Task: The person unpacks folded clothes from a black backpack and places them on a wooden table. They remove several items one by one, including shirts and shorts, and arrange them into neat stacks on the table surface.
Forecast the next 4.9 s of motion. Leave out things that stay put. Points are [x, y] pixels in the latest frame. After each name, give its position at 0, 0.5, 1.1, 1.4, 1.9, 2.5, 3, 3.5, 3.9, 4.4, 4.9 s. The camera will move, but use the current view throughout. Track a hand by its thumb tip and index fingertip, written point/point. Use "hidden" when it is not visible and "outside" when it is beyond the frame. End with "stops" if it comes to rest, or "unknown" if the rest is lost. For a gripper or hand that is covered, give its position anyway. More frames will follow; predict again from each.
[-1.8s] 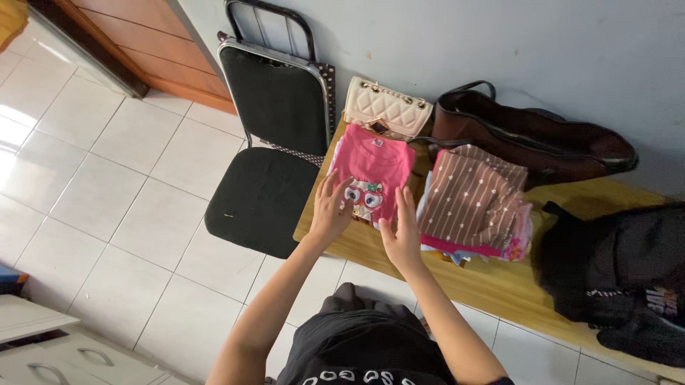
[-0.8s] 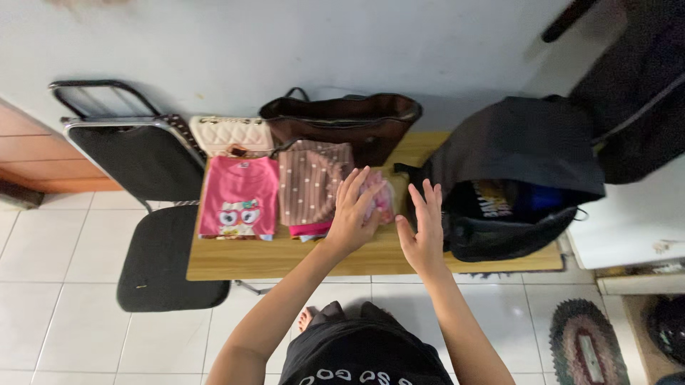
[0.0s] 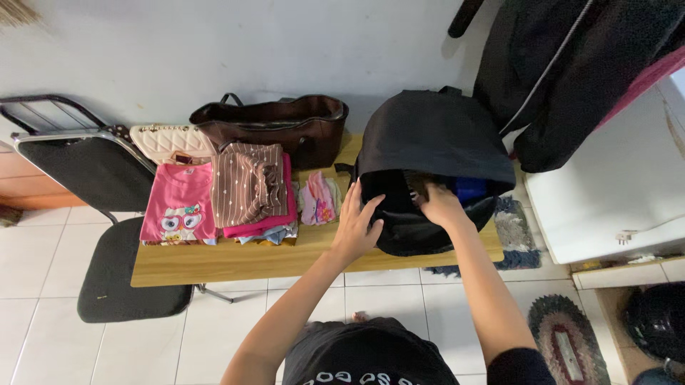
black Ballerina print T-shirt: [417, 190] [413, 191] [416, 193] [414, 199] [412, 216] [307, 236] [228, 246] [187, 243] [168, 212] [207, 194] [206, 193]
left hand: [380, 220]/[382, 196] [386, 224]/[384, 190] [387, 220]/[380, 183] [382, 217]/[374, 183] [367, 230]/[395, 245] [283, 238]/[270, 221] [200, 253]/[182, 232] [140, 243]/[147, 227] [128, 209]/[137, 193] [173, 229]/[166, 208] [167, 226]/[167, 211]
right hand: [419, 196]/[427, 182] [412, 199]/[434, 180] [424, 175]/[418, 178] [431, 182]/[422, 178] [436, 211]/[427, 204] [332, 228]/[322, 225] [300, 203]/[267, 226] [233, 233]/[229, 235] [198, 204]/[202, 189] [233, 219]/[246, 202] [234, 229]/[248, 208]

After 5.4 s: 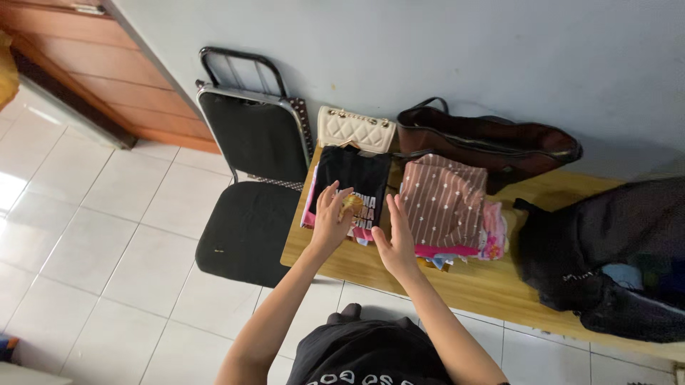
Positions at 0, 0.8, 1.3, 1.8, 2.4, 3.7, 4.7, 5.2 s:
light blue cartoon print shirt: [623, 277] [623, 277] [623, 277] [623, 277] [606, 249] outside [632, 317] [533, 272]
left hand: [348, 209]/[350, 189] [484, 244]/[500, 216] [584, 275]/[611, 247] [621, 278]/[648, 248] [623, 272]/[653, 243] [659, 273]/[658, 239] [515, 266]/[510, 245] [432, 286]/[439, 275]
right hand: [373, 226]/[389, 197] [515, 260]/[540, 231] [598, 291]/[613, 268] [603, 255]/[610, 240] [571, 244]/[599, 242] outside [642, 281]/[624, 250] [548, 245]/[531, 221]

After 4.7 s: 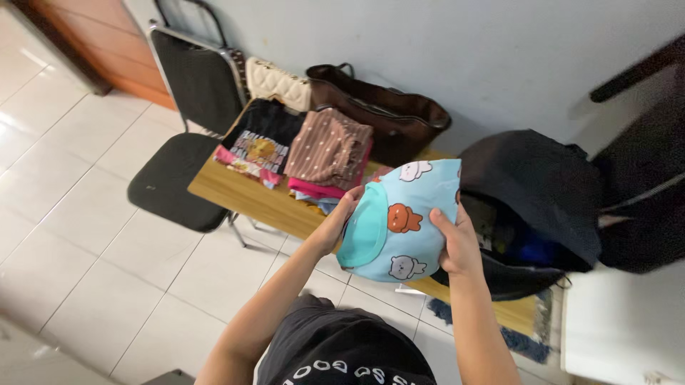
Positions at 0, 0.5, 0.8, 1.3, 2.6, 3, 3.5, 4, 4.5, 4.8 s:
light blue cartoon print shirt: [399, 221] [336, 174] [288, 167] [235, 168] [271, 141] [256, 128] stops
left hand: [349, 192]/[366, 188] [302, 219]/[316, 216] [259, 192]/[277, 185] [221, 169]/[227, 166] [230, 150]/[234, 131] [234, 145]/[228, 121] [266, 137]/[265, 107] [328, 166]/[339, 136] [409, 205]/[420, 175] [429, 215]/[440, 184]
right hand: [433, 209]/[434, 189] [369, 171]/[368, 157] [313, 169]/[315, 156] [291, 162]/[270, 173] [285, 175]/[304, 165] [265, 161]/[281, 140] [276, 142]/[301, 119] [339, 173]/[365, 152] [418, 219]/[437, 198] [464, 238]/[472, 218]

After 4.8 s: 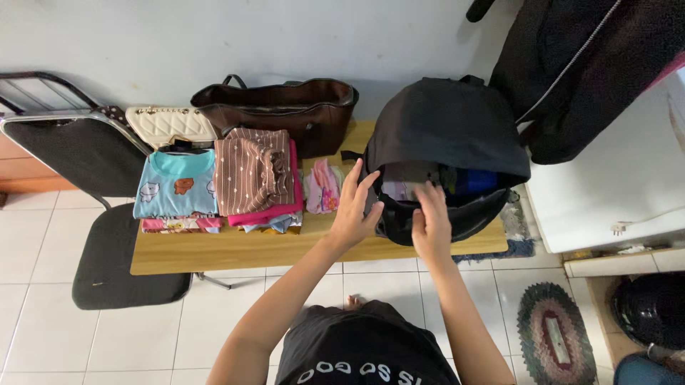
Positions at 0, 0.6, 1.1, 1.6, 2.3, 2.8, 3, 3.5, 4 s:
pink and beige bear face shirt: [407, 181] [407, 181] [407, 181] [410, 186] [407, 187] [420, 185] [430, 190] [420, 214] [345, 177]
left hand: [380, 204]/[376, 173] [384, 214]/[387, 178] [386, 213]/[390, 178] [385, 210]/[390, 174] [390, 208]/[390, 172] [394, 197]/[394, 167] [394, 195]/[397, 168] [373, 198]/[376, 171] [269, 211]/[302, 198]
right hand: [420, 209]/[418, 188] [410, 209]/[426, 184] [416, 196]/[438, 195] [415, 196]/[432, 180] [417, 188]/[422, 184] [432, 197]/[433, 190] [441, 202]/[444, 201] [444, 191]/[449, 199] [377, 165]/[371, 148]

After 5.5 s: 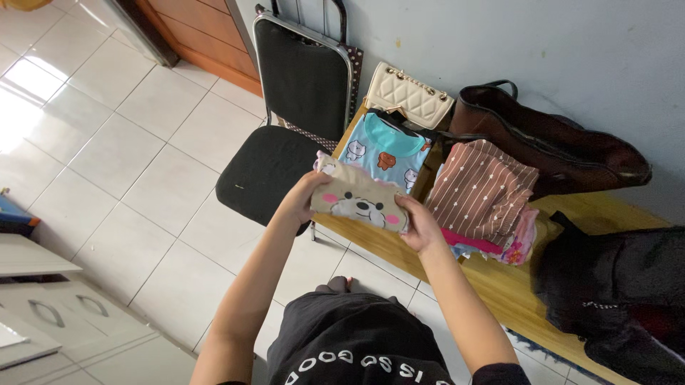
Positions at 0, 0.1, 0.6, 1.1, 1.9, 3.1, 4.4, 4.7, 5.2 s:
pink and beige bear face shirt: [361, 196] [364, 184] [382, 164] [382, 165] [376, 153] stops
red polo shirt: hidden [653, 322] [653, 322] [653, 322] [653, 322] [653, 322] [653, 322] [653, 310] [671, 323]
left hand: [330, 177]/[339, 172] [330, 166]/[340, 160] [346, 158]/[349, 147] [348, 171]/[347, 150] [407, 181]/[417, 152] [597, 318]/[632, 294] [634, 330]/outside [636, 329]/outside [639, 327]/outside
right hand: [398, 195]/[388, 192] [398, 187]/[395, 176] [399, 187]/[419, 170] [394, 190]/[415, 172] [428, 192]/[457, 163] [622, 338]/[657, 317] [583, 295]/[625, 297] [589, 292]/[625, 304] [639, 289]/[632, 280]

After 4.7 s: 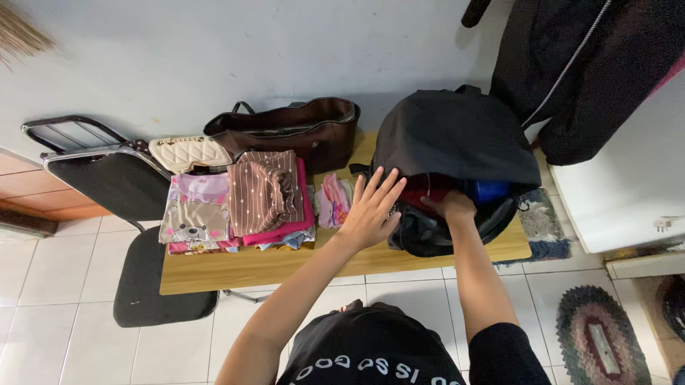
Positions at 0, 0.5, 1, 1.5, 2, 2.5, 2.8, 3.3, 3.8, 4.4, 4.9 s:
red polo shirt: [425, 192] [424, 196] [441, 203] [429, 224] [328, 240] [223, 242] [177, 242] [162, 231] [181, 205] [171, 207] [171, 207]
left hand: [397, 216]/[403, 179] [396, 214]/[403, 178] [404, 213]/[401, 175] [371, 213]/[380, 189] [297, 225]/[327, 213] [226, 247]/[222, 222] [184, 249]/[174, 227] [156, 234]/[145, 216] [178, 218]/[167, 194] [187, 225]/[179, 205] [197, 214]/[182, 187]
right hand: [420, 202]/[457, 193] [435, 180]/[435, 176] [459, 190]/[454, 185] [480, 204]/[466, 201] [388, 214]/[373, 208] [290, 222]/[282, 215] [242, 228]/[242, 213] [221, 228]/[222, 206] [232, 213]/[244, 188] [213, 219]/[217, 189] [206, 213]/[204, 179]

